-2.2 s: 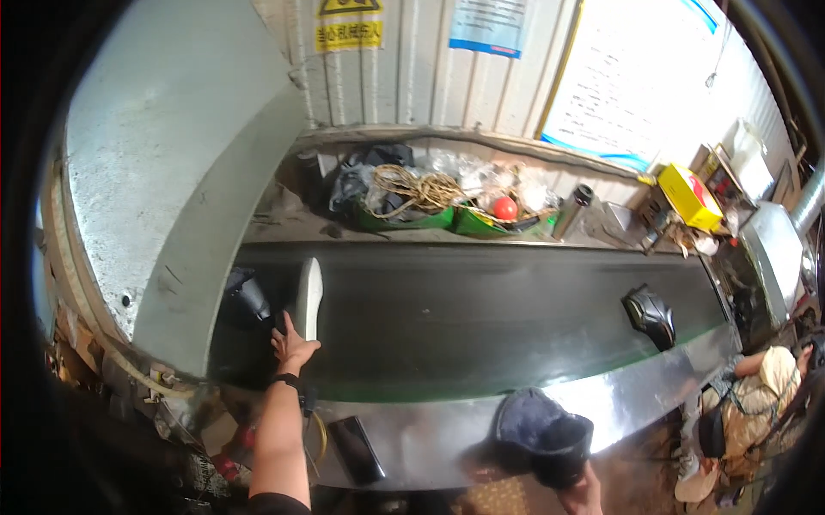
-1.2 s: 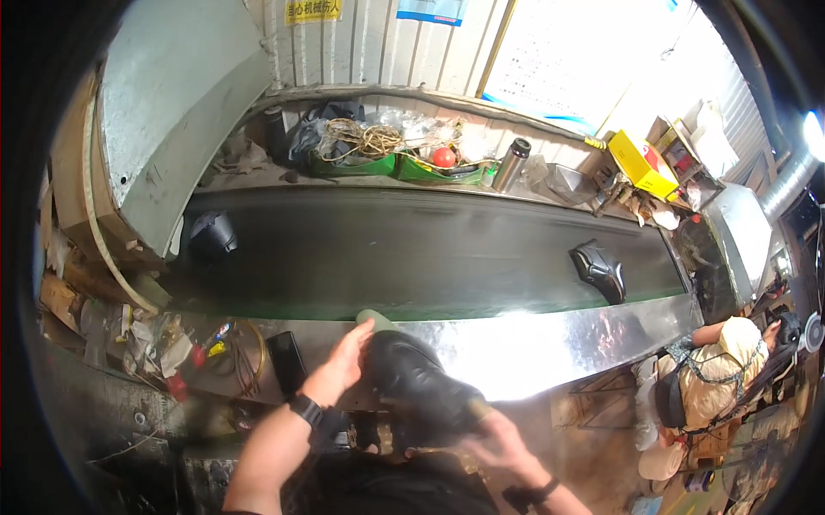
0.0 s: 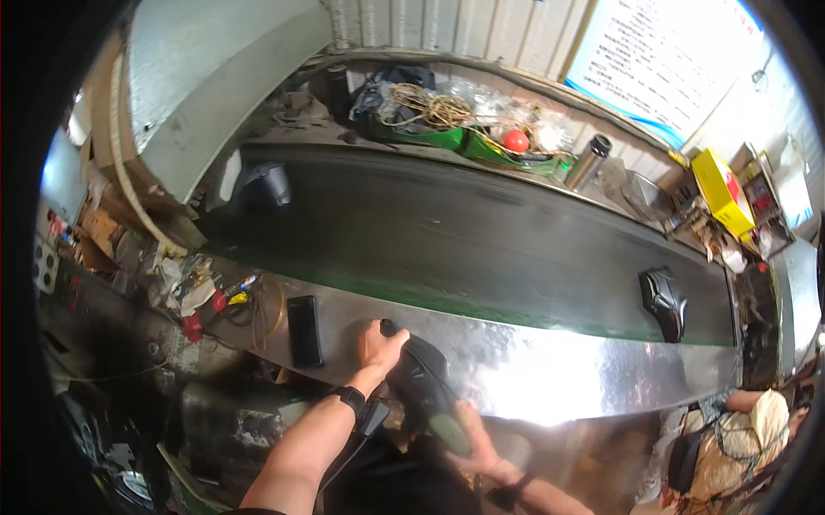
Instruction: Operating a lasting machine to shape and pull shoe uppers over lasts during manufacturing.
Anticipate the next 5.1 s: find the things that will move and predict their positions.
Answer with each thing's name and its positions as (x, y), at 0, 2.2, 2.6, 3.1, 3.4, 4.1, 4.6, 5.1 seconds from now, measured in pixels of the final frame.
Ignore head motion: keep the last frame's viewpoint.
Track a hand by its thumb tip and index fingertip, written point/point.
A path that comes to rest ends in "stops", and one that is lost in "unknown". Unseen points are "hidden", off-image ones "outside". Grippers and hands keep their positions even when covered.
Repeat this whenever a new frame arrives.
black leather shoe upper: (420, 380) (179, 475) (183, 476) (178, 473) (177, 468) (168, 471) (167, 471) (150, 481)
pale green shoe last: (447, 431) outside outside outside (233, 502) outside outside outside
left hand: (406, 333)/(387, 328) (173, 505)/(175, 500) (174, 504)/(179, 502) (174, 510)/(176, 504) outside (166, 513)/(164, 494) (165, 511)/(164, 491) (170, 514)/(158, 512)
right hand: (443, 451)/(455, 409) (164, 475)/(162, 471) (161, 472)/(162, 466) (158, 468)/(162, 465) (182, 432)/(194, 424) (158, 472)/(162, 475) (159, 477)/(164, 478) (200, 481)/(189, 465)

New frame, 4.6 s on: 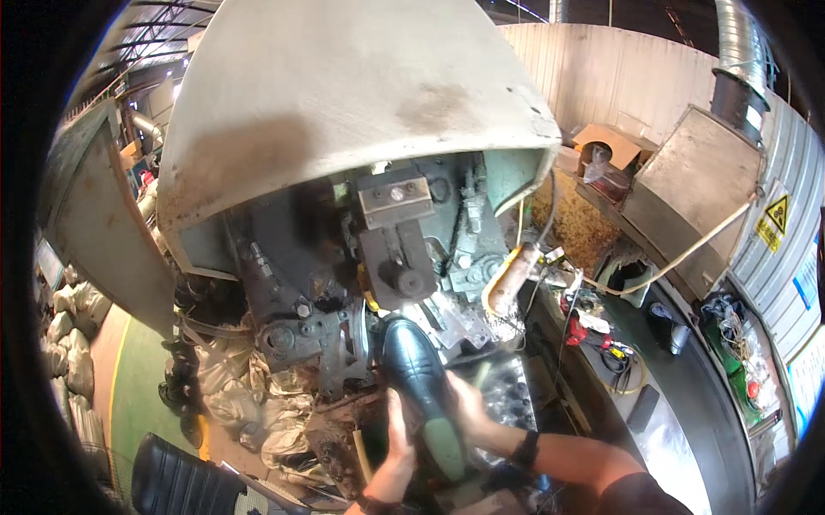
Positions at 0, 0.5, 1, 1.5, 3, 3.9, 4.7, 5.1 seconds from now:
black leather shoe upper: (415, 368) (413, 361) (419, 372) (430, 378) (440, 389) (435, 398) (464, 488) (594, 467)
pale green shoe last: (443, 445) (435, 421) (427, 423) (431, 424) (420, 428) (432, 439) outside outside
left hand: (384, 391)/(419, 383) (447, 417)/(397, 389) (438, 423)/(389, 391) (442, 425)/(388, 391) (428, 427)/(381, 398) (387, 427)/(392, 422) (421, 442)/(424, 416) (570, 432)/(567, 408)
right hand: (447, 374)/(435, 376) (488, 420)/(482, 399) (483, 422)/(483, 403) (477, 421)/(479, 407) (478, 418)/(476, 402) (420, 470)/(451, 400) outside/(538, 514) outside/(633, 490)

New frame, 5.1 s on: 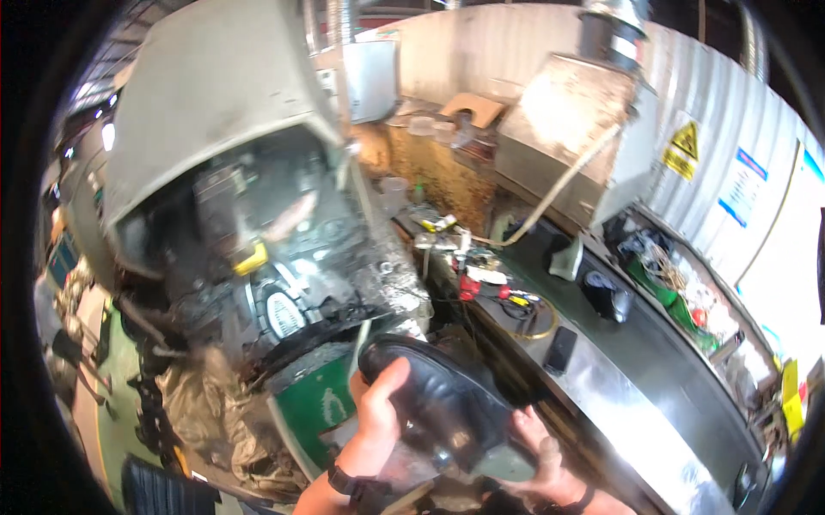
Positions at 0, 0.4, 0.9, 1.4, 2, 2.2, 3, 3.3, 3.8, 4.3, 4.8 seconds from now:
black leather shoe upper: (436, 402) (626, 395) (692, 413) (730, 421) stops
black leather shoe upper: (607, 296) (607, 296) (607, 296) (607, 296) (607, 296) (619, 303) (653, 410) (659, 403) (620, 401) (602, 402) (597, 404)
pale green shoe last: (566, 260) (566, 260) (566, 260) (566, 260) (566, 260) (566, 260) (616, 303) (632, 357) (631, 353) (613, 427) (610, 431)
left hand: (399, 365)/(403, 346) (550, 384)/(543, 374) (526, 387)/(515, 383) (516, 377)/(509, 370) (597, 320)/(599, 297) (624, 338)/(624, 335) (579, 325)/(596, 311) (593, 414)/(610, 416) (615, 363)/(609, 375) (602, 361)/(589, 366) (596, 380)/(580, 372)
right hand: (487, 477)/(516, 431) (633, 397)/(619, 376) (662, 370)/(652, 369) (619, 331)/(625, 339) (621, 390)/(628, 381) (633, 415)/(633, 415) (641, 458)/(650, 451) (656, 448)/(658, 438) (601, 458)/(620, 436) (575, 447)/(618, 435) (573, 455)/(603, 436)

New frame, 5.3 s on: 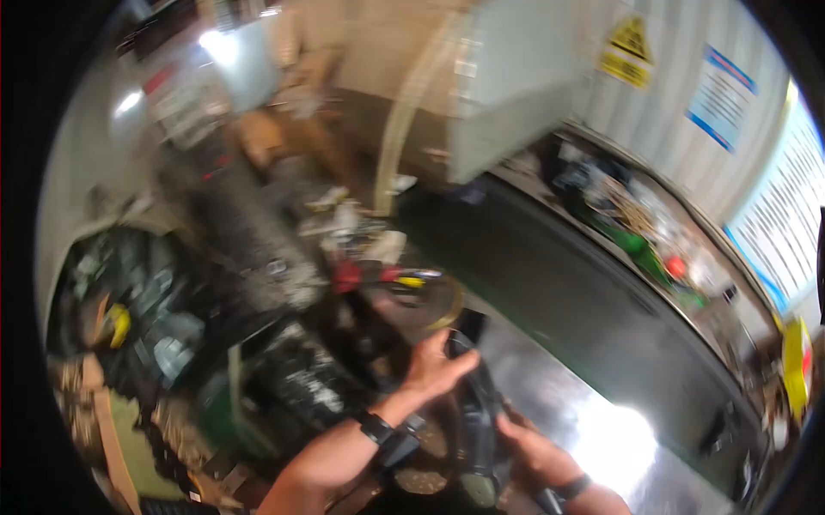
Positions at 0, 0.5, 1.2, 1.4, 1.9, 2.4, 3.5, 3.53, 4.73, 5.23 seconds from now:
black leather shoe upper: (473, 412) (207, 425) (176, 371) (185, 372) (198, 383) (190, 379) (143, 377) (146, 377) (144, 384) (140, 382)
pale green shoe last: (478, 489) (227, 498) (182, 417) (192, 421) (199, 424) (195, 426) (144, 406) (148, 409) (153, 418) (151, 416)
left hand: (475, 352)/(462, 343) (170, 374)/(185, 370) (185, 397)/(196, 394) (190, 396)/(199, 389) (196, 395)/(205, 391) (192, 390)/(205, 384) (201, 401)/(167, 385) (210, 401)/(168, 386) stops
right hand: (500, 418)/(504, 404) (248, 415)/(250, 406) (202, 375)/(205, 367) (211, 371)/(215, 363) (215, 365)/(222, 356) (208, 363)/(218, 362) (252, 386)/(250, 372) (253, 388)/(250, 374) (251, 387)/(255, 384) (251, 385)/(253, 382)

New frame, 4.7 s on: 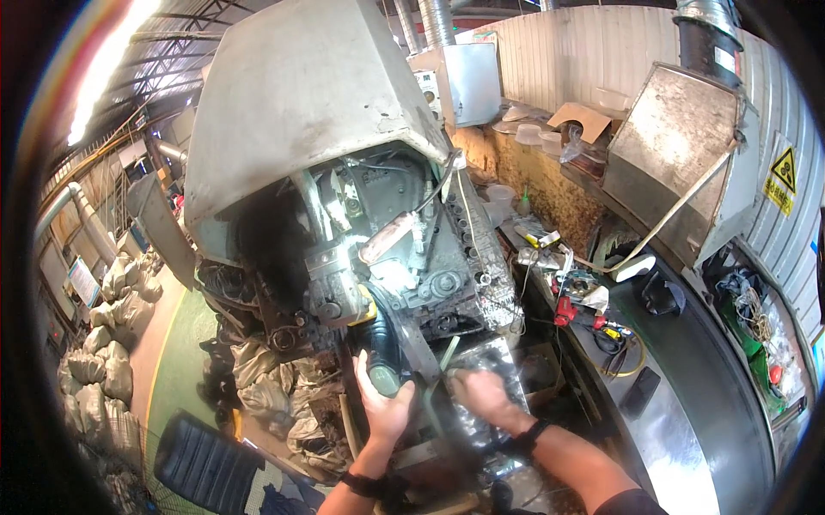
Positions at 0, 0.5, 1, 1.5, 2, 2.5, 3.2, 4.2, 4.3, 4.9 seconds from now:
black leather shoe upper: (378, 339) (378, 335) (377, 336) (376, 337) (364, 343) (368, 337) (533, 437) hidden hidden hidden
pale green shoe last: (384, 380) (384, 378) (383, 379) (381, 379) (373, 390) (402, 377) (571, 508) (762, 475) stops
black leather shoe upper: (664, 296) (664, 296) (664, 296) (664, 296) (664, 296) (664, 296) (664, 296) (664, 296) (664, 296) (690, 323)
right hand: (454, 380)/(456, 378) (455, 378)/(455, 375) (456, 378)/(456, 374) (458, 376)/(457, 370) (378, 411)/(403, 349) (400, 405)/(423, 345) outside/(592, 486) (629, 469)/(648, 443) (626, 476)/(646, 449) (680, 498)/(678, 498)

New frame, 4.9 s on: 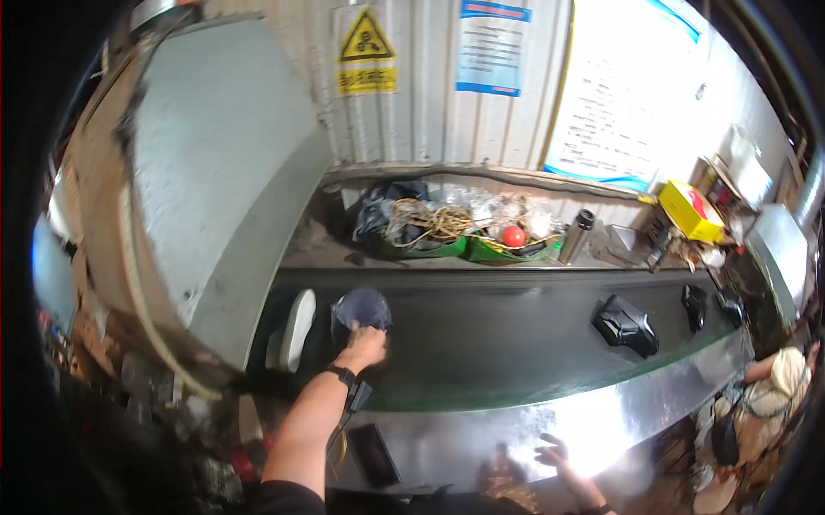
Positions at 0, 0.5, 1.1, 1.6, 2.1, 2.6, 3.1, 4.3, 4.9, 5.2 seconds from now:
black leather shoe upper: (361, 319) (495, 401) (528, 402) (540, 433) (469, 448) (486, 465) (472, 469) hidden outside outside
pale green shoe last: (294, 331) (314, 326) (394, 374) (457, 439) (507, 485) (525, 498) (528, 508) hidden outside outside
left hand: (394, 349)/(393, 332) (313, 355)/(285, 325) (398, 413)/(406, 380) (501, 470)/(500, 466) (437, 399)/(432, 403) (467, 430)/(440, 432) (446, 439)/(439, 445) unknown
right hand: (549, 448)/(547, 439) (521, 432)/(539, 417) (570, 423)/(550, 418) (588, 459)/(589, 447) (504, 508)/(508, 487) outside/(536, 473) outside/(531, 473) unknown

